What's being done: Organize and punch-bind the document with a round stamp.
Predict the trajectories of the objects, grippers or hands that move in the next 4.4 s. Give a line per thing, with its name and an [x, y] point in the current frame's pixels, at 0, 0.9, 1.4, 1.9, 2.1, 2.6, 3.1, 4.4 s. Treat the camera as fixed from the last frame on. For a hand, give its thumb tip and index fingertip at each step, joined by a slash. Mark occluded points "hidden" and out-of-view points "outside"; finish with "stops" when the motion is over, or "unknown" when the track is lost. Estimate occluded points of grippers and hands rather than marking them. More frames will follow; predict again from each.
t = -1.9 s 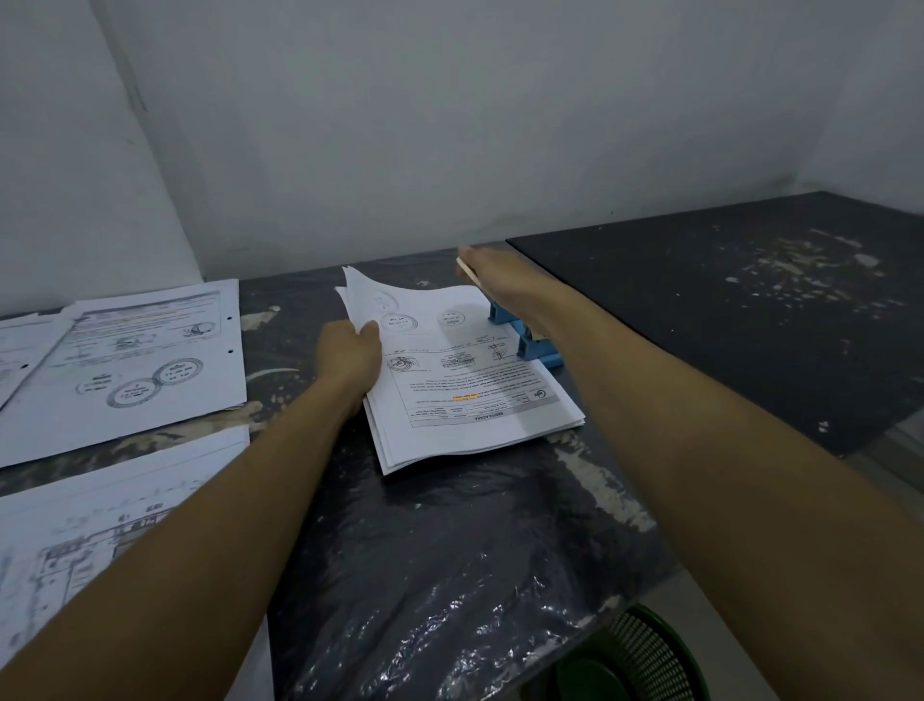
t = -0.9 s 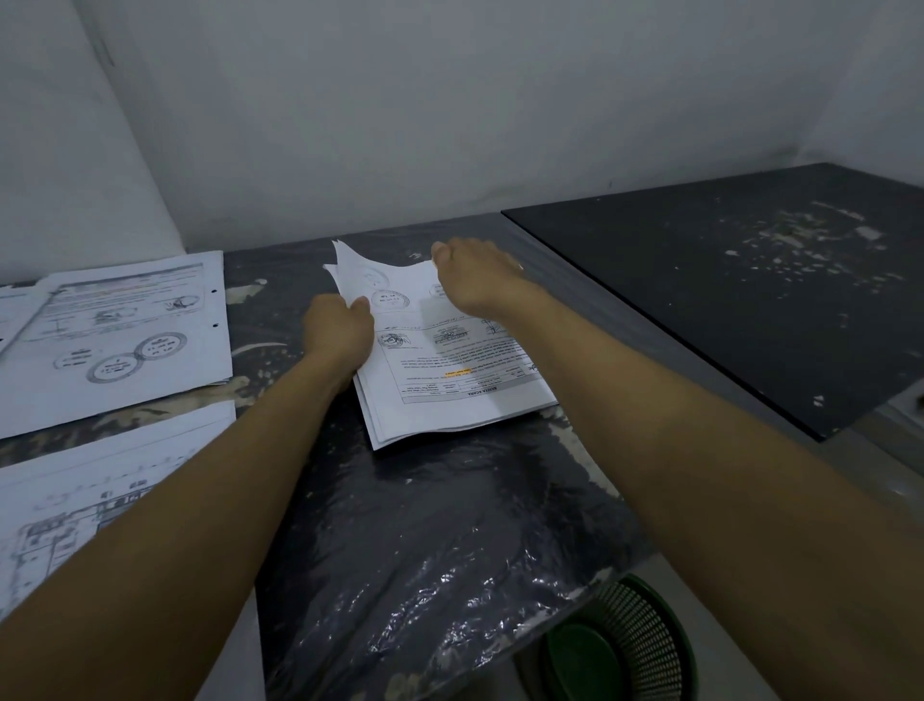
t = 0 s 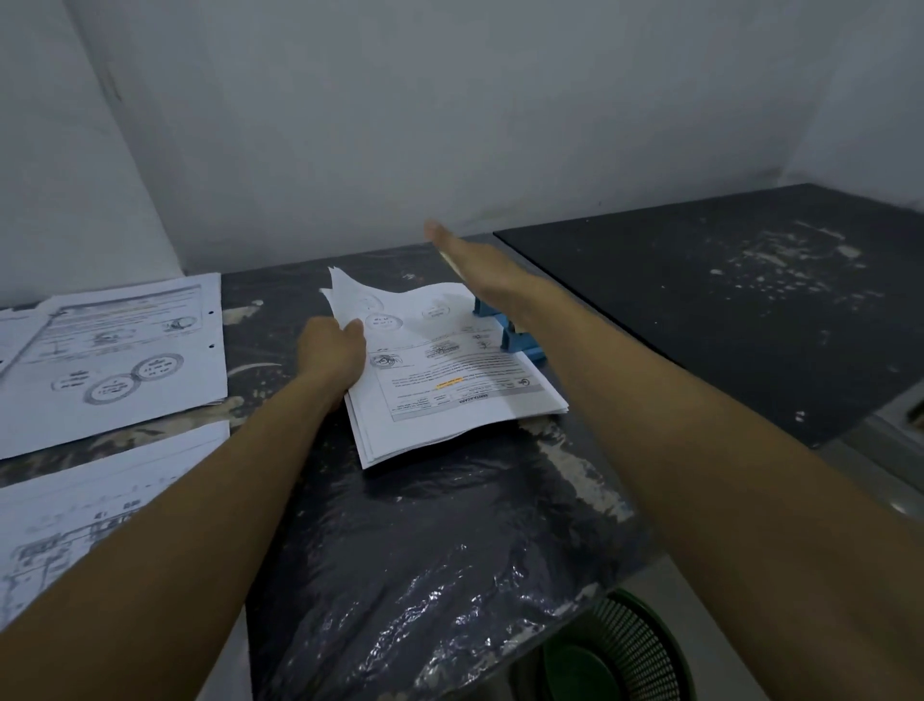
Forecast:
stamped document with orange highlight: [439, 357] [419, 357] [311, 348] [108, 396] [27, 447] [74, 626] outside outside
blue hole punch: [515, 332] [505, 336] [473, 351] stops
left hand: [352, 320]/[348, 342] [333, 301]/[325, 320] [207, 267]/[220, 298] outside outside outside outside outside
right hand: [426, 226]/[441, 249] [422, 251]/[461, 261] [372, 242]/[378, 203] [196, 366]/[211, 347] [126, 394]/[127, 376] [170, 556]/[172, 519] outside [164, 613]/[169, 605]

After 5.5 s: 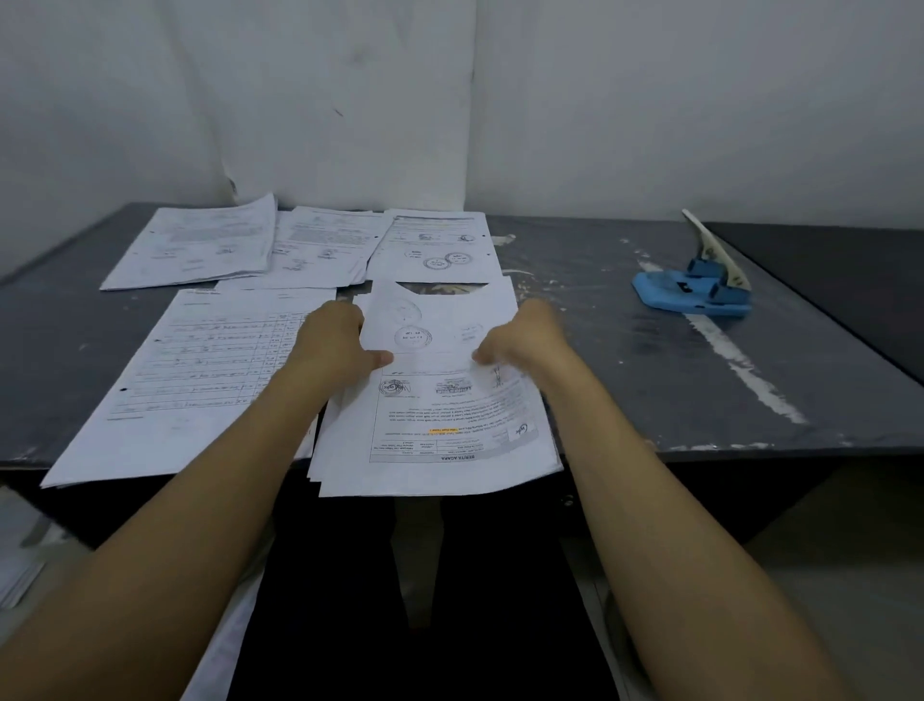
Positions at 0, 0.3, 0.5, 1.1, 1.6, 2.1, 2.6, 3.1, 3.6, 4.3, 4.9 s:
stamped document with orange highlight: [440, 384] [441, 383] [441, 383] [450, 325] [451, 224] [446, 220] [444, 228] [438, 224] [431, 223] [418, 163] [323, 219]
left hand: [392, 354]/[361, 340] [392, 354]/[359, 343] [392, 354]/[355, 341] [385, 293]/[349, 265] [367, 133]/[356, 132] [365, 138]/[361, 142] [389, 172]/[371, 157] [385, 172]/[369, 151] [389, 154]/[373, 135] [346, 61]/[329, 55] [251, 143]/[238, 139]
right hand: [476, 359]/[493, 342] [480, 350]/[499, 323] [478, 347]/[499, 328] [490, 307]/[498, 282] [499, 212]/[516, 189] [501, 212]/[505, 188] [505, 251]/[517, 226] [539, 75]/outside [445, 92]/outside [458, 134]/[470, 126] [372, 211]/[371, 198]

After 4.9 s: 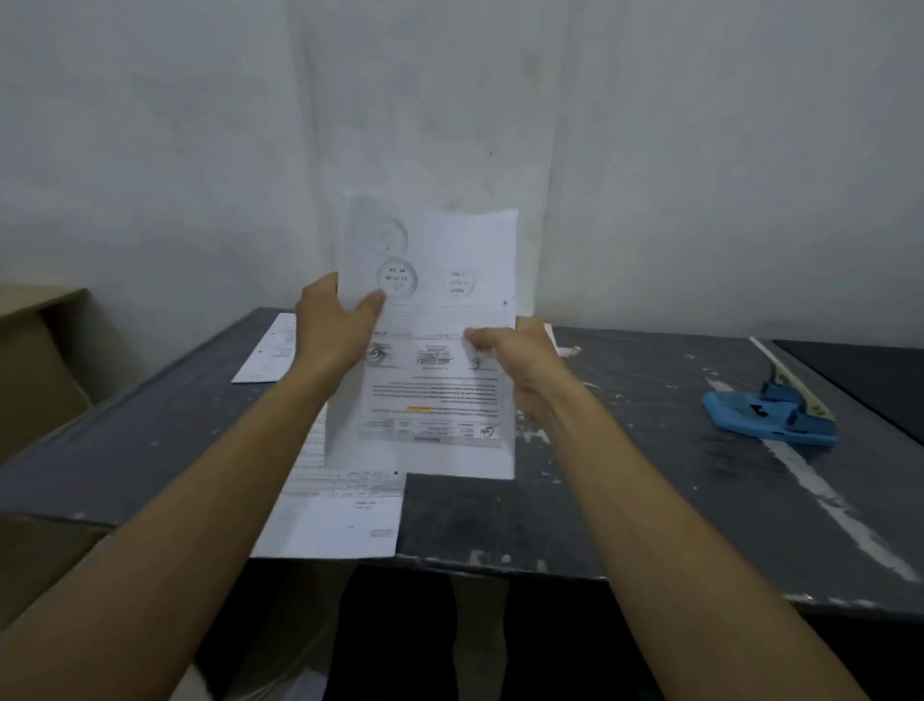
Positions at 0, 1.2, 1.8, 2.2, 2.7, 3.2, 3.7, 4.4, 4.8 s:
stamped document with orange highlight: [426, 344] [335, 458] [321, 461] [314, 446] [373, 324] [468, 346] [483, 331] [487, 343] [479, 362]
left hand: [381, 288]/[370, 284] [301, 432]/[280, 414] [298, 431]/[262, 416] [278, 405]/[288, 396] [322, 284]/[320, 273] [416, 308]/[418, 301] [423, 271]/[421, 265] [441, 319]/[441, 321] [434, 335]/[431, 328]
right hand: [467, 340]/[466, 329] [382, 441]/[397, 432] [386, 431]/[397, 426] [369, 425]/[388, 419] [419, 303]/[428, 292] [525, 323]/[525, 314] [552, 293]/[545, 287] [541, 352]/[531, 346] [568, 336]/[558, 338]

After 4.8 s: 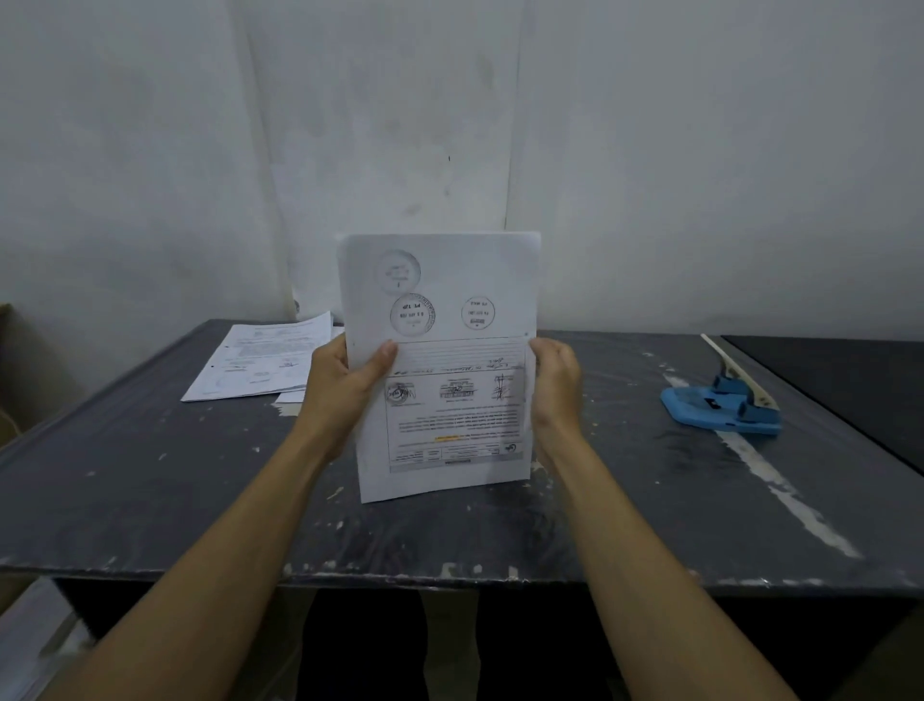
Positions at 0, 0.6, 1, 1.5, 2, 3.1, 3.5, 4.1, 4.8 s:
stamped document with orange highlight: [443, 370] [441, 365] [436, 367] [432, 346] [458, 339] [491, 361] [489, 361] [495, 357] [509, 334]
paper stack with two round stamps: [453, 367] [453, 367] [453, 367] [453, 367] [453, 367] [453, 367] [453, 367] [453, 367] [460, 281]
left hand: [395, 345]/[392, 337] [394, 319]/[389, 303] [394, 317]/[390, 302] [382, 288]/[376, 279] [411, 327]/[408, 322] [455, 353]/[449, 348] [448, 353]/[438, 352] [453, 352]/[446, 356] [463, 319]/[431, 309]
right hand: [531, 341]/[521, 343] [516, 276]/[543, 250] [462, 269]/[470, 216] [477, 325]/[493, 307] [499, 318]/[501, 315] [525, 354]/[528, 353] [513, 348]/[518, 349] [513, 359]/[513, 355] [526, 355]/[530, 345]

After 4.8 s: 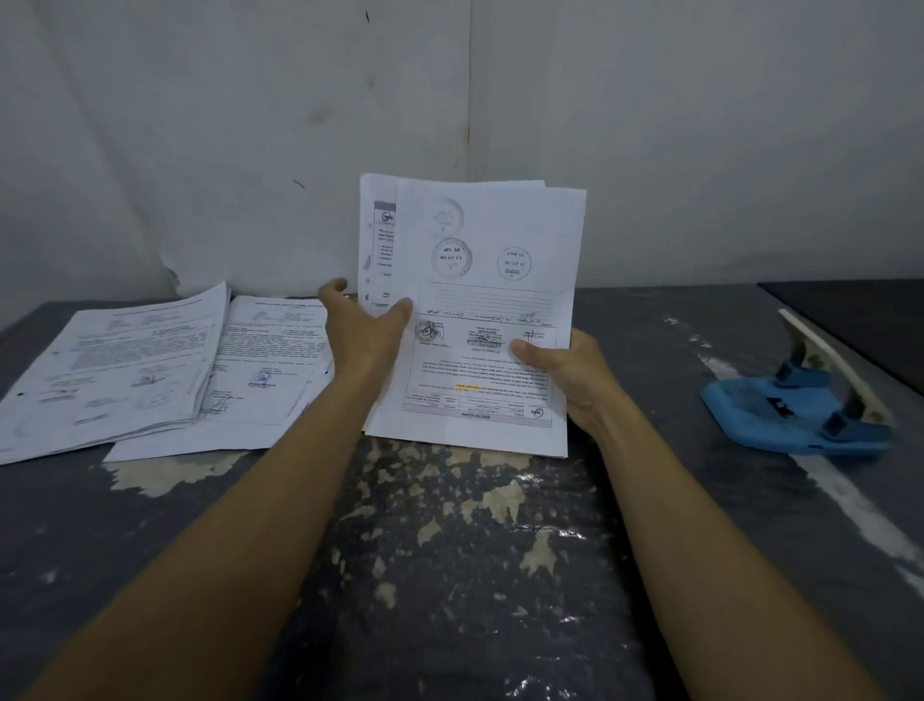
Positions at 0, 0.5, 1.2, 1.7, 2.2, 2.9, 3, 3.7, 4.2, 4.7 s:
stamped document with orange highlight: [481, 318] [476, 231] [472, 256] [471, 254] [468, 234] [465, 243] [465, 230] [465, 262] [458, 263] [457, 262]
paper stack with two round stamps: [381, 253] [334, 144] hidden hidden hidden hidden hidden hidden hidden hidden
left hand: [407, 298]/[358, 284] [384, 226]/[367, 218] [412, 230]/[398, 225] [398, 226]/[394, 231] [376, 188]/[376, 203] [392, 218]/[391, 219] [388, 205]/[385, 205] [394, 202]/[378, 192] [393, 201]/[386, 193] [386, 183]/[381, 169]
right hand: [509, 353]/[513, 332] [519, 263]/[532, 231] [521, 256]/[526, 239] [535, 248]/[537, 240] [548, 215]/[549, 214] [540, 242]/[528, 249] [545, 232]/[532, 237] [532, 210]/[572, 165] [520, 175]/[532, 53] [509, 168]/[524, 47]

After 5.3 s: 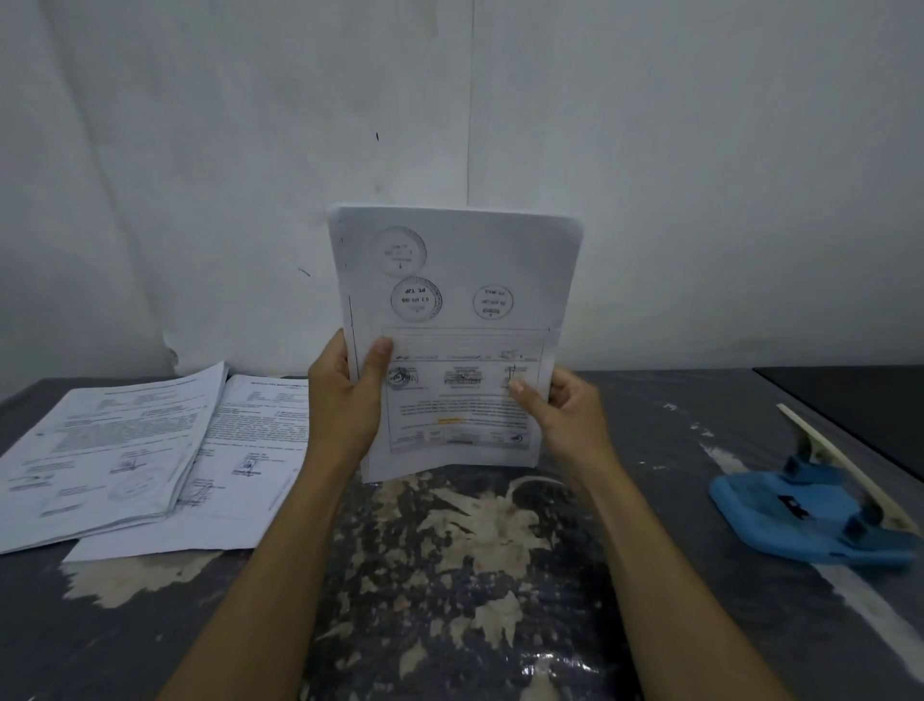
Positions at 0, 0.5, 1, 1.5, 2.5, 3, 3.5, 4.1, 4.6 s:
stamped document with orange highlight: [453, 354] [401, 341] [242, 420] [195, 382] [107, 451] [106, 452] [88, 430] [102, 321] [370, 393]
left hand: [386, 335]/[383, 332] [294, 291]/[300, 342] [103, 364]/[137, 406] [87, 332]/[103, 359] [33, 423]/[31, 419] outside/[9, 440] outside outside [225, 363]/[241, 365]
right hand: [514, 386]/[513, 371] [477, 339]/[470, 329] [353, 353]/[347, 388] [269, 345]/[261, 354] [157, 428]/[176, 418] [125, 436]/[177, 415] [152, 443]/[164, 423] [186, 336]/[190, 311] [460, 422]/[459, 396]

